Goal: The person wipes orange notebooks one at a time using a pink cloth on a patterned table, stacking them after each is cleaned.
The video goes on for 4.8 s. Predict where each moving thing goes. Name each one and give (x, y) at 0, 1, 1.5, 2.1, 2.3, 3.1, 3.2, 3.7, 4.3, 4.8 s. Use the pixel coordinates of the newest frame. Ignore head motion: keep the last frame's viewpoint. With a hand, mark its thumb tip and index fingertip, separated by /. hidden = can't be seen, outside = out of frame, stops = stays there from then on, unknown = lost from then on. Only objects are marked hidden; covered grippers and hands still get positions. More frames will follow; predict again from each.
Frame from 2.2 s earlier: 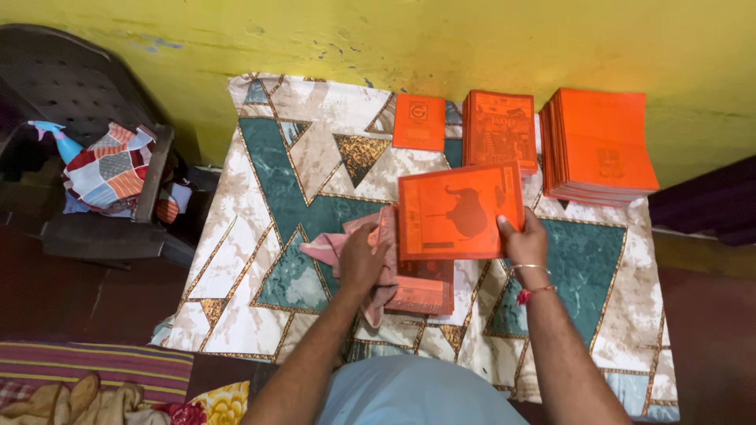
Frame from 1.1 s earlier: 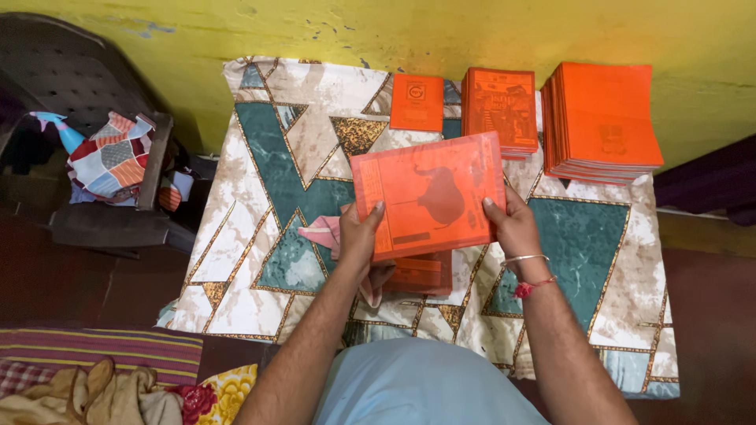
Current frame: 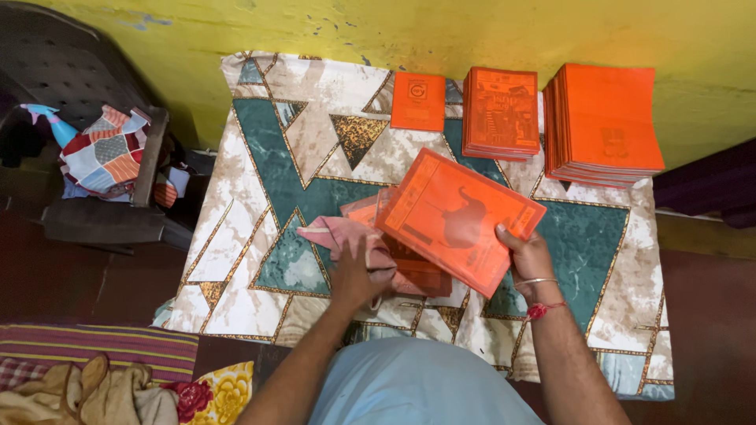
orange notebook with teapot picture: (459, 221) (448, 190) (436, 206) (423, 230) (423, 228) (445, 220) (427, 231) (457, 205) (450, 202) (435, 212)
pink cloth: (352, 243) (433, 178) (368, 171) (349, 180) (346, 185) (370, 226) (355, 195) (379, 220) (375, 211) (371, 182)
left hand: (385, 274)/(358, 235) (494, 206)/(485, 156) (383, 180)/(350, 160) (365, 181)/(366, 189) (359, 188)/(368, 200) (391, 228)/(386, 219) (377, 200)/(379, 199) (402, 224)/(401, 219) (400, 221)/(398, 220) (400, 210)/(392, 187)
right hand: (500, 227)/(497, 217) (476, 238)/(479, 212) (464, 246)/(463, 225) (458, 243)/(453, 217) (461, 239)/(457, 216) (478, 238)/(475, 216) (464, 245)/(459, 221) (491, 224)/(489, 200) (485, 223)/(483, 201) (470, 225)/(469, 202)

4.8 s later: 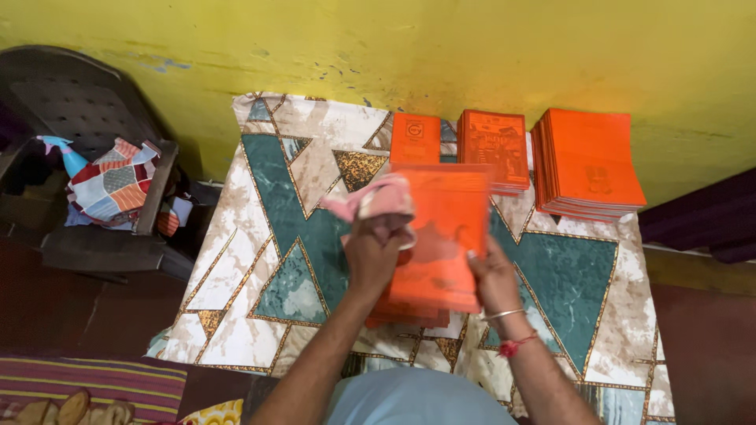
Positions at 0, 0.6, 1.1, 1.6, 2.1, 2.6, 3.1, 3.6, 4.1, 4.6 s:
orange notebook with teapot picture: (435, 238) (411, 253) (455, 218) (444, 238) (449, 221) (414, 264) (476, 212) (405, 231) (417, 264) (420, 268)
pink cloth: (378, 208) (425, 195) (404, 241) (373, 222) (369, 233) (385, 184) (373, 240) (446, 226) (445, 160) (389, 156)
left hand: (403, 235)/(395, 214) (441, 226)/(436, 182) (411, 269)/(397, 224) (396, 242)/(385, 236) (386, 243)/(405, 242) (385, 208)/(412, 204) (359, 238)/(388, 239) (465, 275)/(464, 212) (449, 184)/(425, 161) (408, 170)/(381, 164)
right hand: (467, 251)/(466, 229) (447, 264)/(441, 246) (483, 243)/(480, 218) (474, 235)/(472, 219) (478, 228)/(482, 210) (441, 247)/(449, 231) (504, 219)/(515, 215) (463, 247)/(461, 230) (458, 247)/(456, 219) (455, 252)/(450, 226)

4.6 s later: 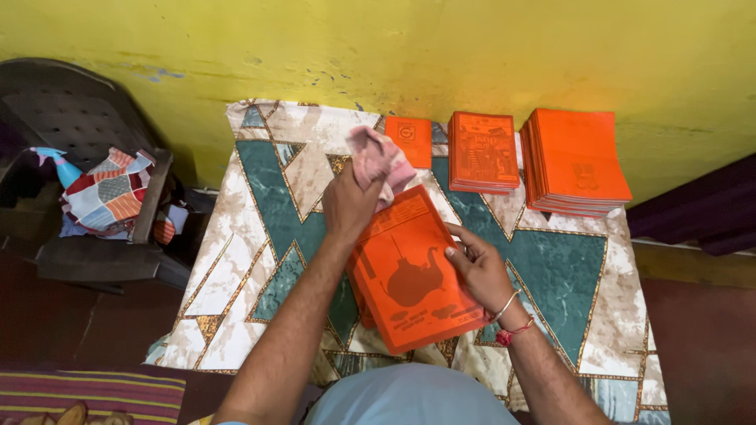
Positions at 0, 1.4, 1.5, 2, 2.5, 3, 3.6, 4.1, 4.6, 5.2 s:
orange notebook with teapot picture: (412, 270) (444, 223) (435, 215) (473, 202) (442, 202) (429, 220) (432, 208) (452, 212) (455, 218) (436, 226)
pink cloth: (379, 162) (364, 202) (355, 197) (374, 235) (449, 241) (445, 238) (437, 250) (360, 244) (393, 293) (401, 307)
left hand: (397, 174)/(371, 169) (393, 217)/(385, 212) (385, 212)/(376, 207) (388, 235)/(375, 231) (446, 284)/(456, 238) (460, 286)/(452, 229) (449, 295)/(445, 248) (357, 260)/(337, 226) (379, 275)/(381, 257) (398, 242)/(395, 233)
right hand: (446, 253)/(440, 228) (478, 226)/(474, 213) (461, 234)/(456, 223) (498, 220)/(496, 205) (456, 252)/(457, 240) (471, 247)/(456, 233) (478, 224)/(450, 231) (502, 223)/(475, 211) (506, 224)/(483, 212) (465, 277)/(464, 258)

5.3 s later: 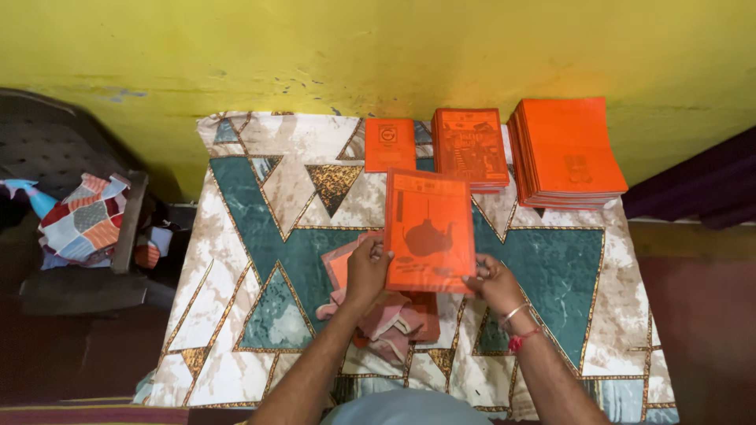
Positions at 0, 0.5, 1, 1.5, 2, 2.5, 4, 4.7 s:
orange notebook with teapot picture: (430, 231) (469, 159) (465, 137) (468, 138) (466, 138) (467, 137) (470, 157) (470, 157)
pink cloth: (385, 321) (385, 321) (385, 321) (385, 321) (385, 321) (385, 321) (350, 321) (339, 286)
orange notebook with astronaut picture: (418, 309) (418, 309) (418, 309) (418, 309) (418, 309) (418, 309) (391, 298) (396, 295)
left hand: (392, 251)/(386, 242) (433, 190)/(429, 169) (455, 194)/(438, 152) (445, 193)/(438, 155) (439, 184)/(436, 155) (441, 194)/(433, 153) (363, 313)/(360, 288) (372, 313)/(346, 272)
right hand: (464, 278)/(465, 257) (495, 201)/(504, 188) (466, 194)/(481, 153) (470, 195)/(478, 154) (470, 193)/(478, 153) (468, 196)/(477, 153) (403, 290)/(423, 254) (406, 305)/(425, 273)

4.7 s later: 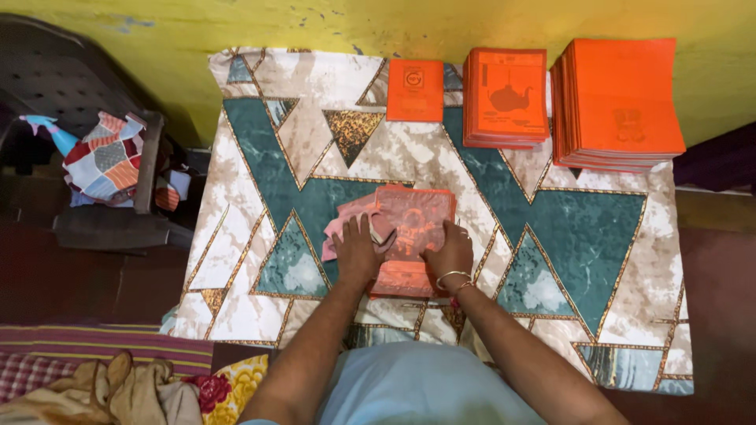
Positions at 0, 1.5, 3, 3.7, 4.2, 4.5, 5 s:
pink cloth: (357, 229) (367, 194) (360, 208) (354, 207) (363, 225) (382, 246) (341, 225)
orange notebook with astronaut picture: (413, 241) (408, 236) (421, 223) (418, 237) (422, 256) (467, 221) (439, 201)
left hand: (388, 257)/(364, 215) (381, 195)/(355, 161) (382, 212)/(366, 192) (373, 207)/(365, 195) (382, 221)/(374, 208) (398, 237)/(387, 218) (363, 221)/(351, 212)
right hand: (423, 252)/(446, 221) (439, 241)/(440, 217) (453, 241)/(452, 219) (452, 244)/(452, 219) (461, 232)/(459, 220) (515, 209)/(520, 192) (492, 237)/(493, 208)

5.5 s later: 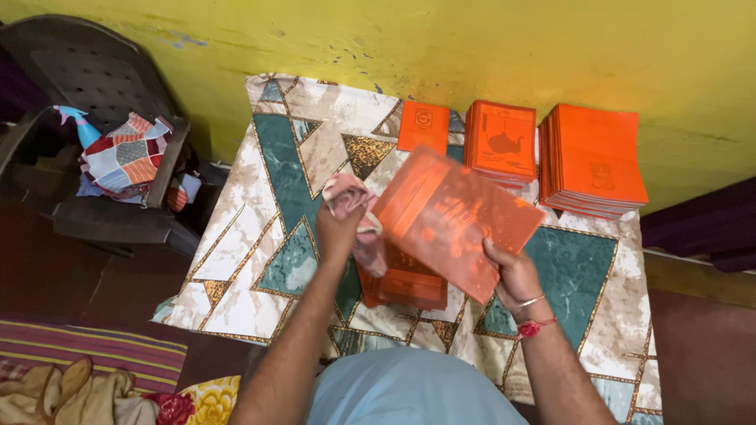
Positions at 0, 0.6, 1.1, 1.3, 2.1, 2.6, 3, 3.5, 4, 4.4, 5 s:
pink cloth: (353, 213) (409, 208) (449, 231) (414, 190) (382, 190) (406, 227) (369, 218) (498, 206) (443, 269) (368, 191) (395, 246)
orange notebook with astronaut picture: (455, 222) (403, 235) (430, 220) (445, 220) (446, 209) (462, 199) (442, 230) (427, 240) (490, 195) (435, 224) (467, 222)
left hand: (365, 205)/(345, 193) (459, 237)/(441, 195) (489, 272)/(484, 222) (460, 214)/(449, 173) (410, 183)/(380, 163) (418, 232)/(406, 218) (382, 221)/(391, 213) (414, 208)/(445, 201) (406, 223)/(437, 222) (367, 192)/(378, 186) (404, 259)/(400, 254)
right hand: (490, 243)/(481, 230) (455, 248)/(437, 244) (491, 241)/(470, 225) (497, 228)/(461, 219) (478, 242)/(459, 227) (490, 236)/(470, 223) (474, 245)/(470, 224) (459, 246)/(454, 225) (516, 209)/(522, 197) (471, 241)/(473, 214) (500, 216)/(499, 202)

